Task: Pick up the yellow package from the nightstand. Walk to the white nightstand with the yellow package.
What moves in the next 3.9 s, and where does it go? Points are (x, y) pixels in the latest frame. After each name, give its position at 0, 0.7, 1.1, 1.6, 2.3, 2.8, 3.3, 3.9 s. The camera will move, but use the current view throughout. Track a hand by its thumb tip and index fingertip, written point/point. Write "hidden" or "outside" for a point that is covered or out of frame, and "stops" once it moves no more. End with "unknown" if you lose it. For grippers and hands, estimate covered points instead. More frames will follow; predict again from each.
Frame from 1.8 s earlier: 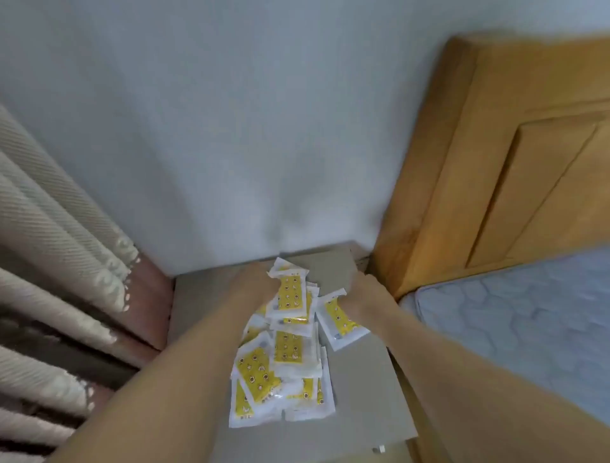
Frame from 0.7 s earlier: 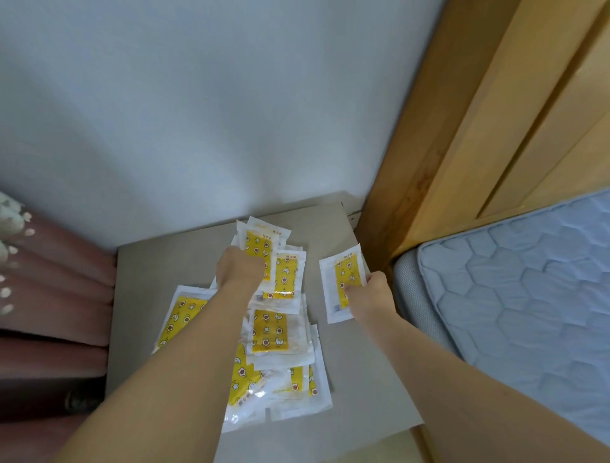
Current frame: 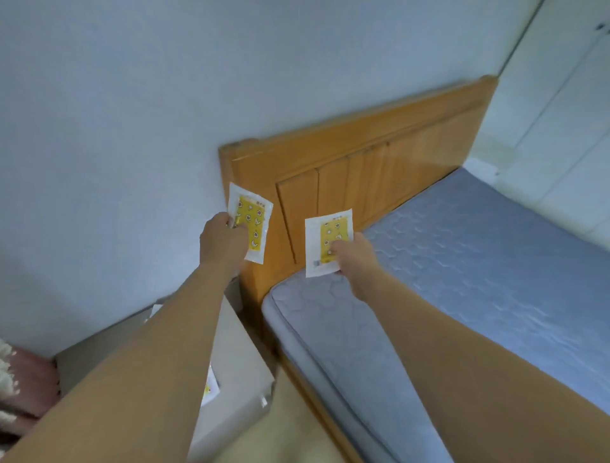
yellow package with white edges: (250, 222) outside hidden hidden hidden hidden hidden hidden
left hand: (241, 223)/(240, 223) outside unknown

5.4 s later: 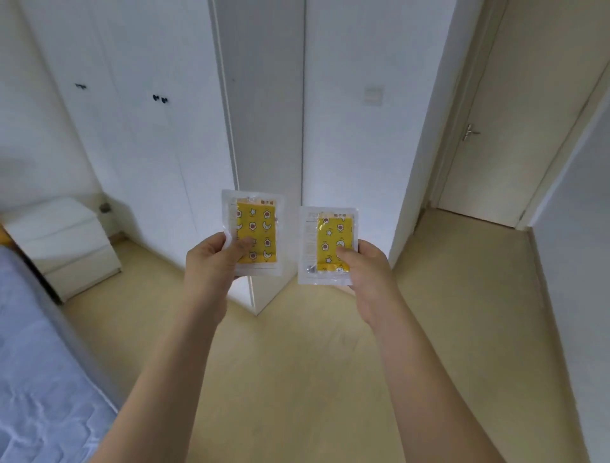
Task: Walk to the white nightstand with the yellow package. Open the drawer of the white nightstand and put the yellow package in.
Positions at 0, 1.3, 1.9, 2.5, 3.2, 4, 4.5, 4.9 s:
yellow package with white edges: (255, 233) (69, 145) (21, 140) (25, 189) (45, 223) stops
yellow package with white edges: (331, 245) (103, 148) (57, 141) (48, 185) (63, 217) stops
left hand: (250, 242)/(251, 238) (69, 148)/(67, 145) (20, 142)/(16, 139) (24, 191)/(21, 190) (42, 223)/(39, 225) (58, 232)/(53, 226) (57, 243)/(55, 236) (59, 238)/(57, 237)
right hand: (339, 251)/(329, 244) (107, 148)/(101, 147) (60, 141)/(57, 139) (51, 182)/(50, 183) (67, 215)/(70, 215) (69, 222)/(64, 215) (77, 231)/(72, 228) (78, 232)/(73, 230)

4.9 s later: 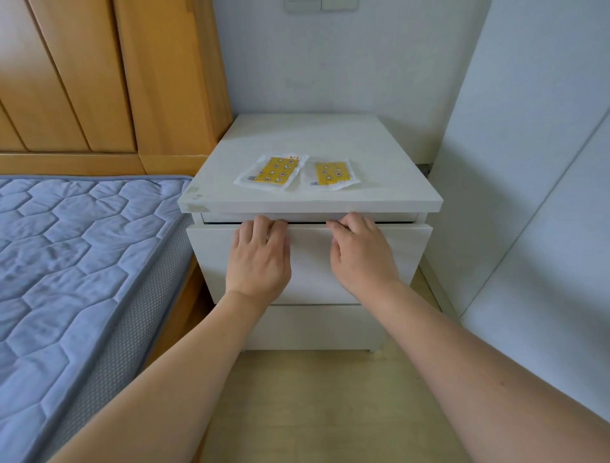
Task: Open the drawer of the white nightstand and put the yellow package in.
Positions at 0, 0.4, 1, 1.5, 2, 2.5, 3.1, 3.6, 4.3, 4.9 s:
yellow package with white edges: (275, 171) (275, 171) (275, 171) (275, 171) (275, 171) (283, 165) (283, 204) (305, 367) (321, 393) (333, 401)
yellow package with white edges: (332, 174) (332, 174) (332, 174) (332, 174) (332, 174) (327, 176) (356, 218) (377, 353) (390, 396) (391, 401)
white nightstand drawer: (310, 265) (310, 300) (312, 414) (312, 459) (337, 429) stops
left hand: (280, 240)/(277, 231) (279, 266)/(279, 259) (294, 371)/(288, 378) (290, 431)/(281, 424) (284, 215)/(284, 206) (275, 171)/(263, 159) (282, 192)/(273, 168) (308, 340)/(304, 326) (302, 355)/(295, 362) (301, 373)/(295, 382)
right hand: (339, 242)/(333, 224) (331, 251)/(350, 276) (357, 382)/(367, 378) (360, 412)/(373, 422) (351, 219)/(351, 230) (320, 163)/(351, 159) (357, 209)/(370, 167) (370, 342)/(374, 326) (395, 375)/(404, 369) (398, 363)/(386, 357)

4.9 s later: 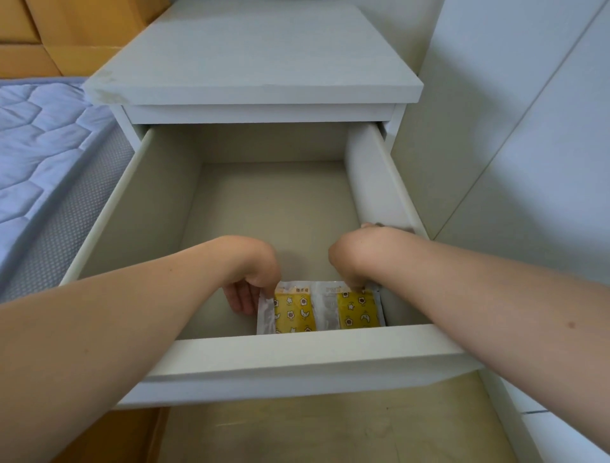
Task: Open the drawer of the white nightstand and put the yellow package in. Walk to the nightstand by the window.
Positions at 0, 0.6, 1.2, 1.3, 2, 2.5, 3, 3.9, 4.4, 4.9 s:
yellow package with white edges: (355, 310) (398, 249) (398, 249) hidden hidden hidden hidden hidden hidden hidden
left hand: (262, 291)/(258, 301) (266, 68)/(253, 61) unknown
right hand: (364, 276)/(353, 271) (335, 127)/(330, 108) unknown

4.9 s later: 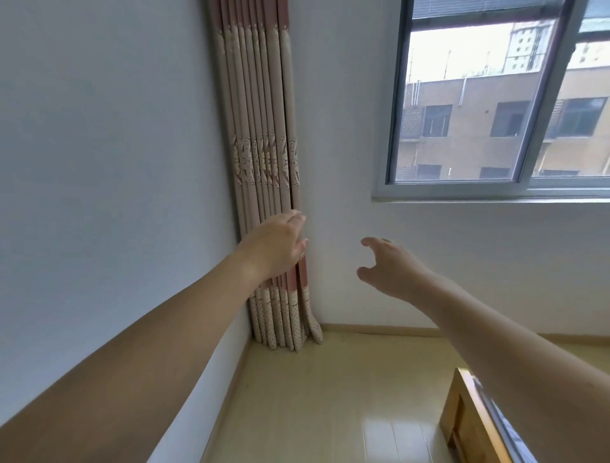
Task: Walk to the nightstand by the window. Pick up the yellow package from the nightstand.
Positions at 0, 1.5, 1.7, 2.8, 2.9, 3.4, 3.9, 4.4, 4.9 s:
left hand: (306, 238)/(303, 211) (523, 168)/(529, 163) (568, 173)/(578, 167) outside outside outside outside outside outside
right hand: (361, 266)/(362, 236) (541, 181)/(554, 176) (585, 186)/(600, 182) outside outside outside outside outside outside

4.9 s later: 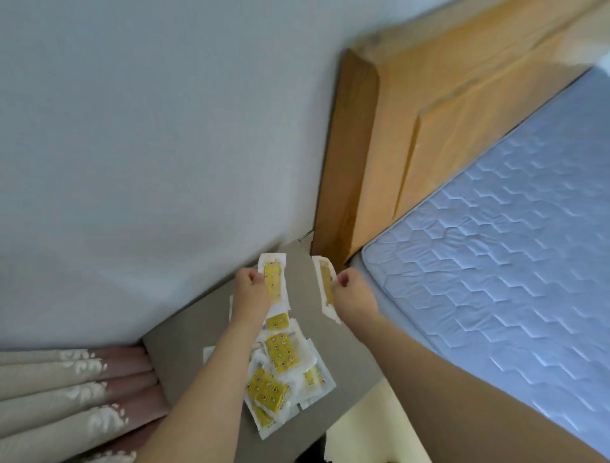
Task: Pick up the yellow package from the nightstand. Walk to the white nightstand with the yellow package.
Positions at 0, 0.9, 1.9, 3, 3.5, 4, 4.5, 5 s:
yellow package with white edges: (273, 283) outside hidden hidden hidden hidden hidden hidden
left hand: (257, 275)/(261, 277) outside unknown

